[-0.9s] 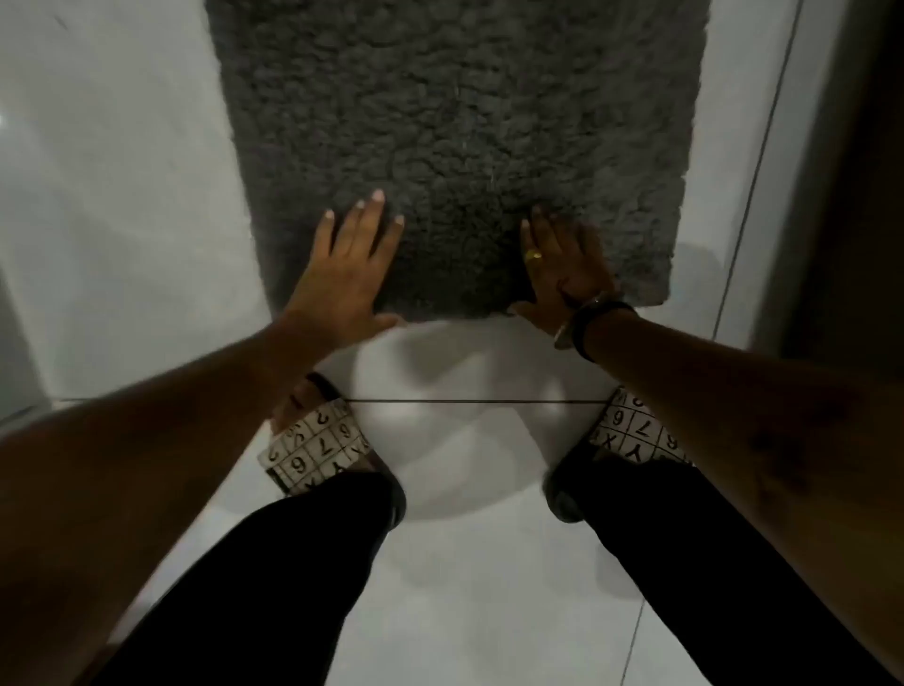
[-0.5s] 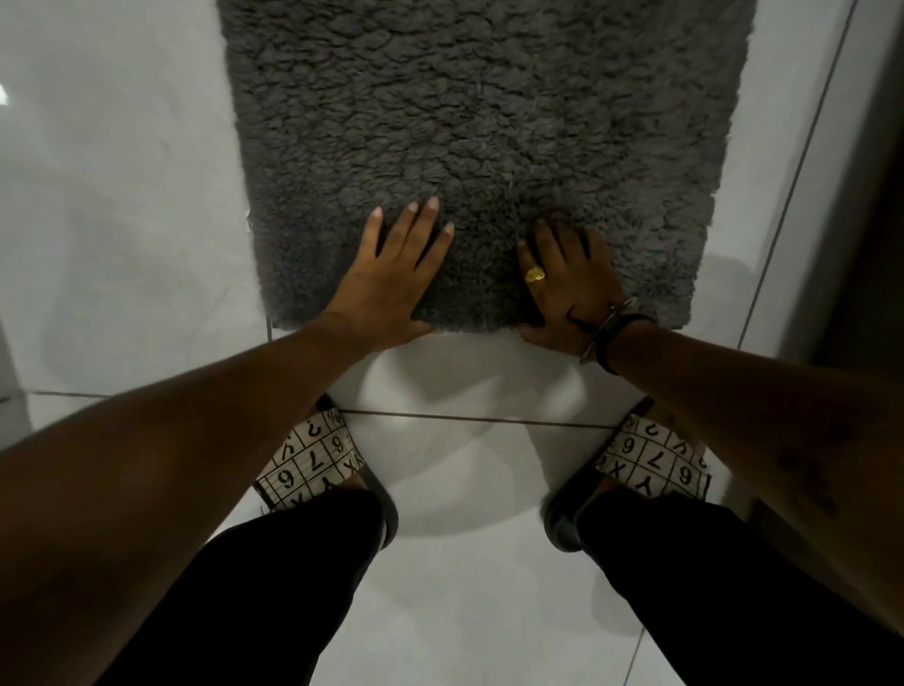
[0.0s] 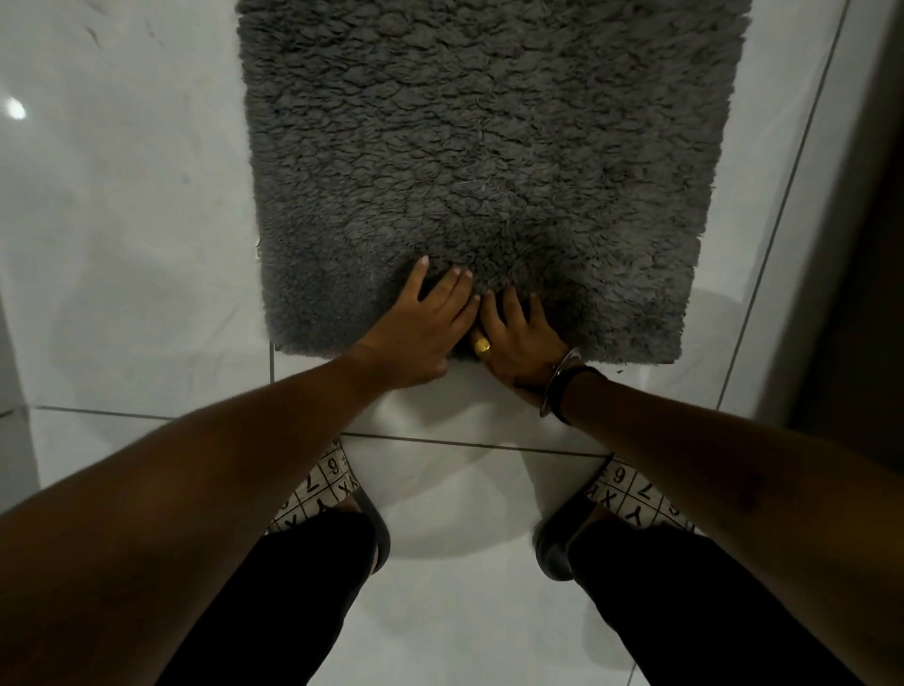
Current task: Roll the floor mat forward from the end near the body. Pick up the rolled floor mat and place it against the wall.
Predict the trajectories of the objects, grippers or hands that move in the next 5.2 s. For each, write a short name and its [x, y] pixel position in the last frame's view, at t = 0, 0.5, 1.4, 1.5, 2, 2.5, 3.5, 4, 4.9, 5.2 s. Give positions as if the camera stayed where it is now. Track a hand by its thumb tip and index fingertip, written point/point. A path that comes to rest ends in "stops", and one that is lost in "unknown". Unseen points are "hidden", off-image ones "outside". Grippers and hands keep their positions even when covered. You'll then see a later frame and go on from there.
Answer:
gray shaggy floor mat with cream backing: [484, 177] [490, 119] [498, 74] [498, 43] outside outside outside outside outside hidden
left hand: [439, 354]/[458, 292] [427, 269]/[420, 210] [457, 174]/[431, 110] [460, 149]/[437, 85] [460, 15]/outside outside outside outside outside unknown
right hand: [485, 336]/[493, 325] [523, 255]/[514, 216] [499, 151]/[531, 80] [507, 93]/[546, 19] [485, 81]/[516, 5] [482, 45]/outside outside outside outside unknown

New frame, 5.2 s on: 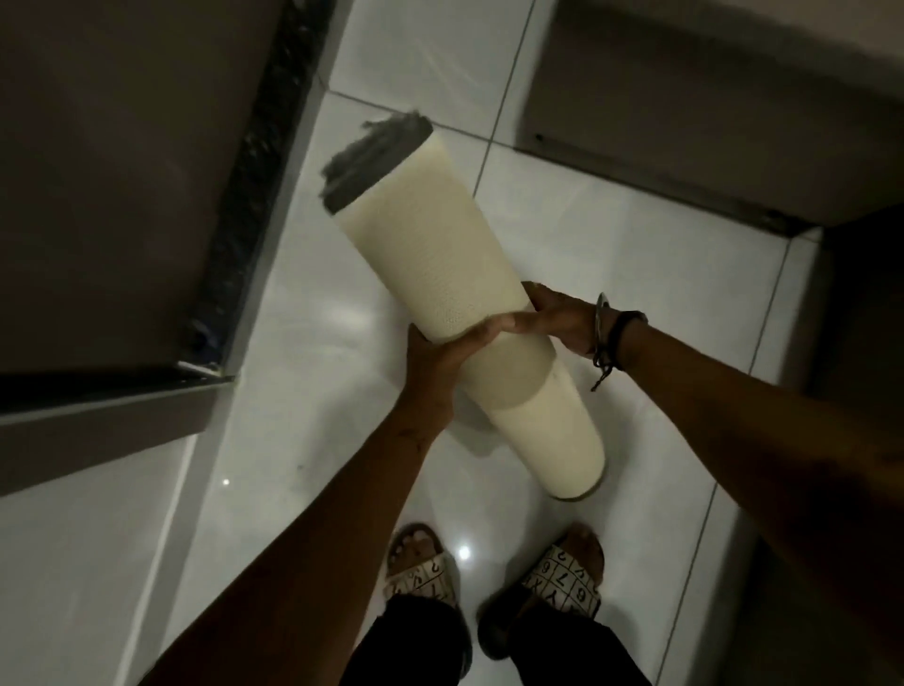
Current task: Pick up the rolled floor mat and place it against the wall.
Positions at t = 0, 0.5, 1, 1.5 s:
gray shaggy floor mat with cream backing: [469, 304] outside outside outside
left hand: [502, 323]/[453, 284] outside outside outside
right hand: [488, 325]/[476, 306] outside outside outside

